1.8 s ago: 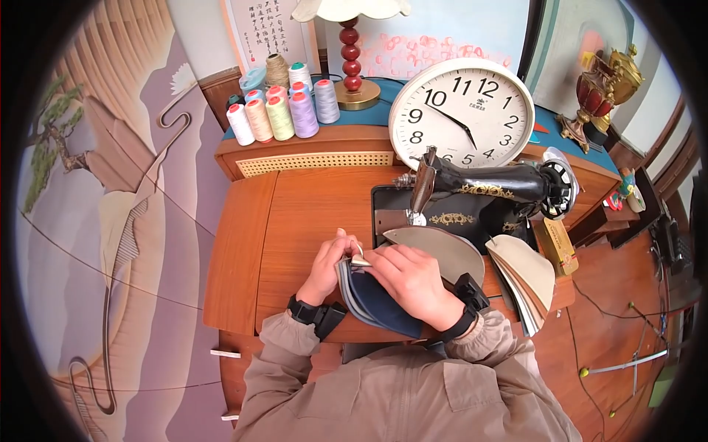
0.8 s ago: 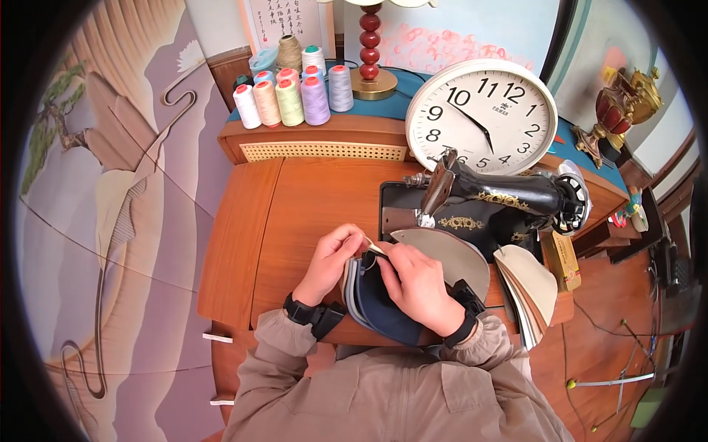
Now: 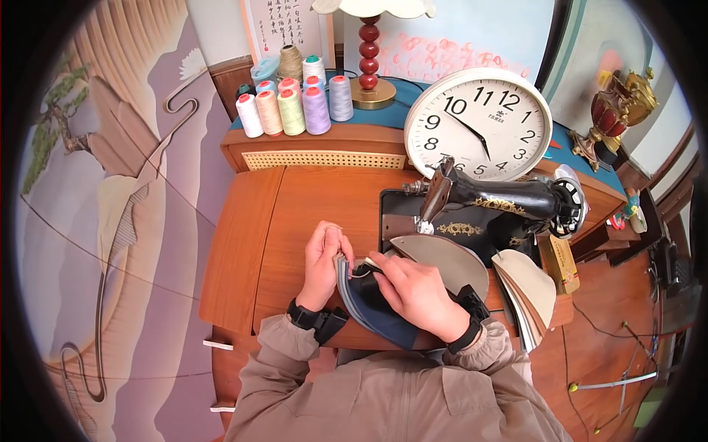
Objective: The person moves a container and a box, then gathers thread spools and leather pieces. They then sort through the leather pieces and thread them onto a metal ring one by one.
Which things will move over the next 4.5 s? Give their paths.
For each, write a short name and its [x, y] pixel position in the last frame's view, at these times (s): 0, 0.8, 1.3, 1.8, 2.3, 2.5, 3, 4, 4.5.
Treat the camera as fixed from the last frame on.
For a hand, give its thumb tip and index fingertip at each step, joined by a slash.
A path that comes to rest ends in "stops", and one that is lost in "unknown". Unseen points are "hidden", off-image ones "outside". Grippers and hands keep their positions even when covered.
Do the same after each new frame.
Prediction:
metal binder ring: [356, 267] [354, 255] [357, 270] [346, 249] [363, 259] [376, 266] [428, 266] [502, 299] [501, 320]
beige leather piece: hidden [343, 294] [344, 282] [363, 279] [378, 305] [387, 311] [421, 318] [485, 359] [480, 371]
dark blue leather piece with gray back: [379, 317] [386, 315] [360, 304] [383, 262] [393, 268] [400, 276] [451, 315] [531, 335] [525, 353]
light gray leather piece with white back: [345, 290] [376, 277] [349, 288] [377, 250] [386, 275] [391, 287] hidden hidden hidden
light blue leather piece with gray back: hidden hidden hidden [377, 281] [398, 292] hidden hidden [492, 361] [492, 372]
cream leather piece with lavender back: [373, 263] [425, 268] [457, 270] stops
black leather piece: [366, 288] [504, 260] [461, 310] stops
left hand: [331, 226]/[342, 237] [337, 226]/[345, 242] [338, 228]/[345, 244] [328, 232]/[342, 252] [338, 233]/[345, 262] [363, 245]/[359, 276] [396, 273]/[407, 290] [474, 300]/[487, 304] [480, 332]/[482, 332]
right hand: [382, 276]/[374, 258] [554, 247]/[568, 233] [345, 312]/[359, 286] [383, 269]/[386, 254] [409, 278]/[410, 260] [419, 285]/[418, 265] [427, 313]/[430, 294] [499, 324]/[520, 300] [500, 335]/[519, 312]

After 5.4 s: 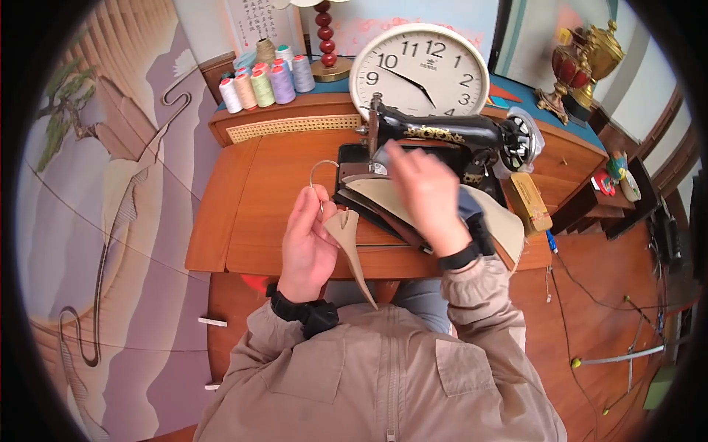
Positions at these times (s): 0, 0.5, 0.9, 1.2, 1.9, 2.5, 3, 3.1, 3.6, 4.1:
metal binder ring: [326, 186] [328, 197] [343, 217] [309, 194] [307, 187] stops
beige leather piece: [348, 245] [359, 262] [408, 239] [456, 151] [388, 200] [381, 203] [318, 249] [313, 250] [323, 249] [315, 255]
dark blue leather piece with gray back: [469, 206] [404, 198] stops
left hand: [307, 189]/[322, 198] [306, 201]/[324, 205] [326, 219]/[340, 231] [296, 181]/[306, 189] [299, 180]/[292, 177] [344, 220]/[338, 203] [270, 260]/[267, 247] [274, 259]/[267, 245] [299, 252]/[296, 235] [304, 223]/[297, 230]
right hand: [394, 173]/[394, 148] [372, 253]/[367, 227] [435, 227]/[431, 206] [470, 163]/[469, 142] [418, 199]/[428, 189] [425, 196]/[427, 189] [363, 230]/[358, 213] [356, 239]/[350, 224] [354, 241]/[355, 231] [354, 253]/[344, 244]

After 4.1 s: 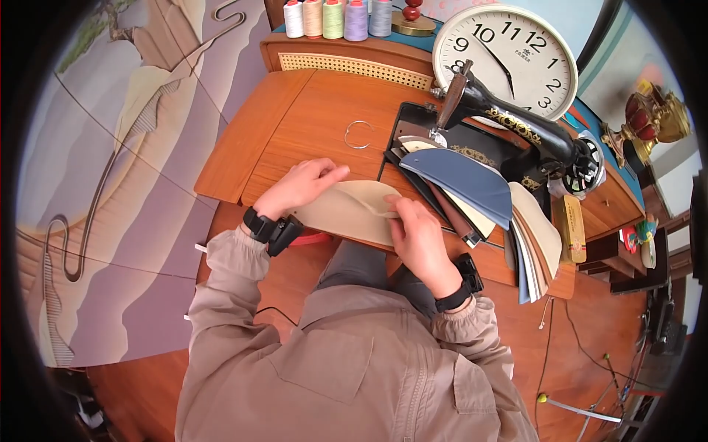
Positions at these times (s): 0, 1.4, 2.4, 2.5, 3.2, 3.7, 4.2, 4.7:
metal binder ring: [358, 135] [358, 135] [358, 135] [358, 135] hidden hidden hidden [409, 42]
beige leather piece: [351, 212] [338, 150] [330, 123] [323, 126] [340, 164] stops
left hand: [347, 173]/[335, 178] [352, 154]/[357, 123] [326, 134]/[323, 119] [320, 151]/[316, 137] [376, 106]/[353, 114] [353, 113]/[342, 113] [355, 113]/[355, 115] [394, 43]/[395, 43]
right hand: [397, 222]/[390, 210] [385, 248]/[390, 221] [388, 254]/[388, 224] [388, 254]/[389, 224] [389, 255]/[390, 223] [388, 257]/[390, 224] [386, 258]/[389, 222] [383, 262]/[388, 222]

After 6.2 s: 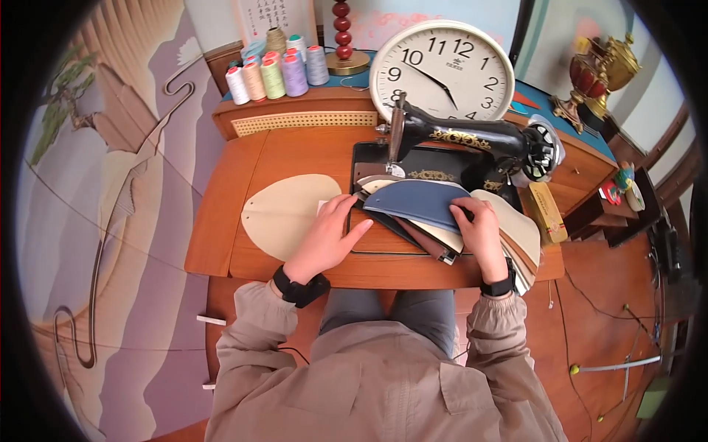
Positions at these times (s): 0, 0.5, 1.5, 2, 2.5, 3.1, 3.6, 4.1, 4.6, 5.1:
dark blue leather piece with gray back: [418, 202] [420, 202] [416, 256] [330, 242] [291, 219] [293, 215] [289, 210] stops
light gray leather piece with white back: hidden hidden [424, 199] [424, 199] [424, 199] [424, 199] [418, 199] [418, 198] [369, 243] [297, 214]
left hand: [366, 224]/[355, 195] [378, 204]/[376, 193] [364, 222]/[363, 214] [288, 212]/[298, 215] [258, 197]/[260, 199] [306, 227]/[311, 200] [311, 233]/[316, 202] [358, 219]/[353, 202] [321, 223]/[322, 200] [256, 211]/[259, 193]
right hand: [453, 213]/[456, 202] [461, 204]/[466, 190] [479, 266]/[484, 262] [396, 263]/[393, 260] [330, 247]/[328, 242] [336, 257]/[331, 248] [465, 203]/[471, 193] [472, 213]/[472, 206] [405, 284]/[401, 281] [346, 242]/[330, 232]

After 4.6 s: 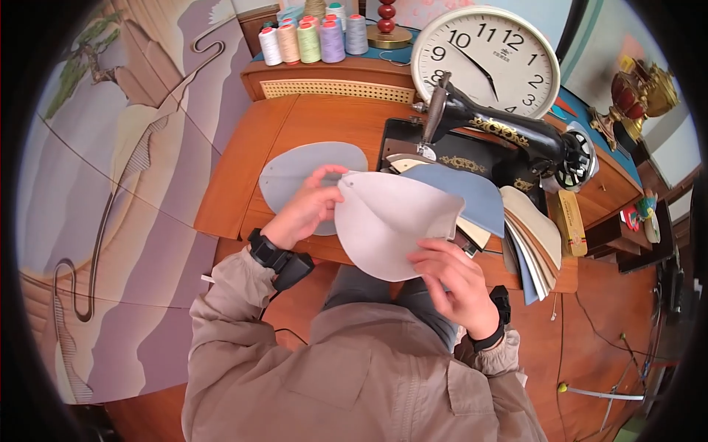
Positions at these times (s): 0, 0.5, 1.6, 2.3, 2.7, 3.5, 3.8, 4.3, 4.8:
light gray leather piece with white back: [393, 223] [319, 183] [314, 181] [314, 181] [314, 181] [314, 181] hidden hidden hidden
light blue leather piece with gray back: [465, 192] [465, 192] [451, 181] [437, 216] [434, 216] [398, 239] [324, 192] [322, 186] [316, 178]
cream leather piece with lavender back: [476, 232] [476, 232] [476, 232] [476, 232] [476, 232] [476, 232] [476, 232] [476, 232] [446, 183]
left hand: [344, 195]/[348, 172] [276, 174]/[282, 157] [327, 214]/[334, 181] [387, 223]/[390, 188] [388, 228]/[390, 193] [365, 221]/[372, 206] [304, 148]/[309, 143] [310, 159]/[320, 143] [338, 201]/[348, 171]
right hand: [426, 274]/[423, 269] [368, 219]/[353, 206] [457, 204]/[461, 199] [474, 217]/[483, 204] [474, 212]/[480, 201] [452, 257]/[458, 255] [376, 236]/[375, 230] [384, 225]/[382, 215] [449, 212]/[451, 206]

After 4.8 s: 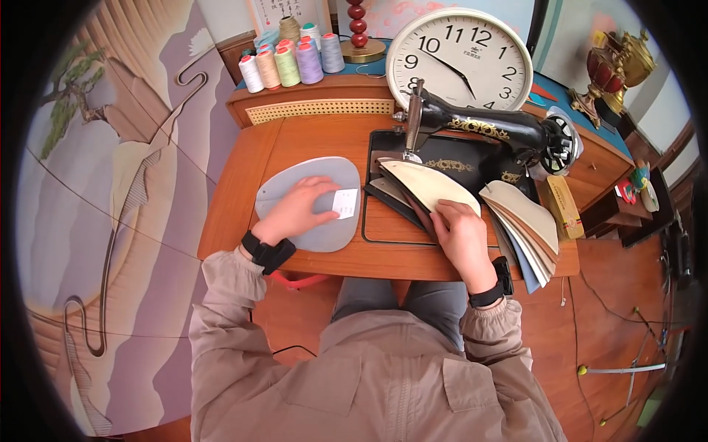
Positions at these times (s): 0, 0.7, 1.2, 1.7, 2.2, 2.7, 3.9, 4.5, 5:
cream leather piece with lavender back: [431, 187] [436, 226] [432, 229] [368, 250] [307, 212] [309, 201] [311, 195] stops
black leather piece: [412, 197] [412, 197] [412, 197] [412, 197] [412, 197] [412, 197] [436, 207] [423, 251] [330, 208]
left hand: [332, 217]/[338, 187] [373, 225]/[376, 193] [405, 214]/[403, 196] [382, 220]/[388, 227] [305, 172]/[306, 167] [290, 176]/[294, 153] [381, 217]/[393, 184] [398, 227]/[397, 229] [301, 177]/[303, 173]
right hand: [438, 214]/[440, 208] [455, 233]/[465, 214] [452, 234]/[456, 219] [435, 239]/[427, 231] [360, 241]/[353, 234] [363, 242]/[347, 222] [469, 214]/[474, 196] [460, 266]/[457, 265] [419, 236]/[411, 235]

